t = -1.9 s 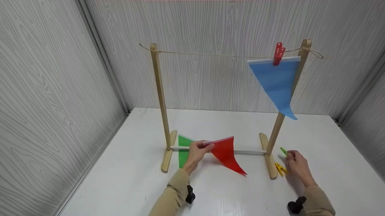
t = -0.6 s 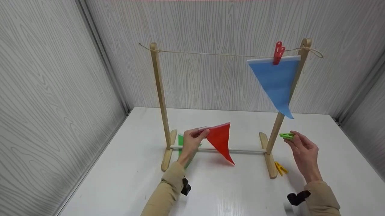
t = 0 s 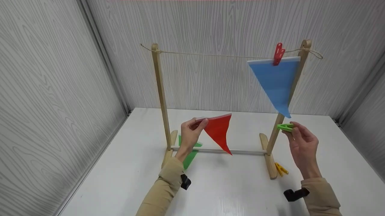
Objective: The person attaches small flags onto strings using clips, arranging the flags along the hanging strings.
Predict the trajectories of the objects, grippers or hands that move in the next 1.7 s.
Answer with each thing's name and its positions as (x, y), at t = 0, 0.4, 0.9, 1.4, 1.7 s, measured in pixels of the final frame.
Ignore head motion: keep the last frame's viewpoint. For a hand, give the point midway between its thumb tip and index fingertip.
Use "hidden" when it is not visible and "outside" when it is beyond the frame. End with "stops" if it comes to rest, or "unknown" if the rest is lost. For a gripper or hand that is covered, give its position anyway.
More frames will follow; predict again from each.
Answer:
red triangular flag: (219, 129) (220, 122) (222, 112) (218, 103) (219, 94)
green clothespin: (285, 128) (286, 124) (279, 107) (270, 86) (258, 71)
left hand: (205, 118) (205, 111) (204, 99) (201, 88) (203, 81)
right hand: (289, 123) (291, 118) (283, 102) (275, 79) (262, 63)

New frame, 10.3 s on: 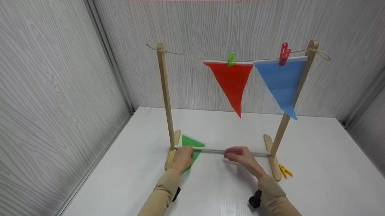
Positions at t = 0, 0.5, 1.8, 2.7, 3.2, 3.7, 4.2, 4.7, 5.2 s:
green triangular flag: (192, 152) (194, 153) (208, 171) (210, 171) (210, 170) (214, 170) (221, 164) (225, 163) (225, 163)
left hand: (188, 154) (191, 156) (207, 161) (211, 158) (210, 157) (208, 155) (208, 146) stops
right hand: (223, 150) (223, 153) (220, 155) (220, 159) (221, 157) (222, 153) (227, 145) (233, 142) (250, 142)

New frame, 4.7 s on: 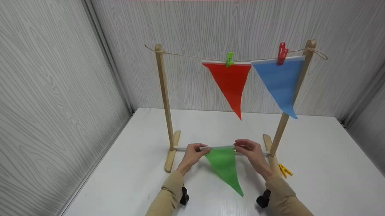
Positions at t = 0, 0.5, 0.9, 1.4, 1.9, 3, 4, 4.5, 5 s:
green triangular flag: (224, 163) (225, 163) (224, 164) (223, 163) (222, 163) (222, 163) (222, 163) (223, 161) (221, 153)
yellow clothespin: (285, 170) (285, 170) (285, 170) (285, 170) (285, 170) (284, 167) (285, 167) (283, 159) (273, 152)
right hand: (233, 142) (249, 142) (266, 147) (281, 155) (280, 164) (281, 163) (285, 166) (283, 158) (275, 149)

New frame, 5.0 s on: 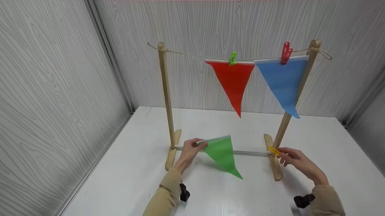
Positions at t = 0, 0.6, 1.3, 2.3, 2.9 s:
green triangular flag: (222, 152) (214, 135) (205, 122) (192, 101) (188, 89)
yellow clothespin: (275, 152) (270, 143) (262, 129) (238, 92) (219, 69)
left hand: (204, 140) (195, 123) (186, 108) (172, 86) (167, 73)
right hand: (276, 149) (271, 138) (265, 123) (239, 85) (220, 61)

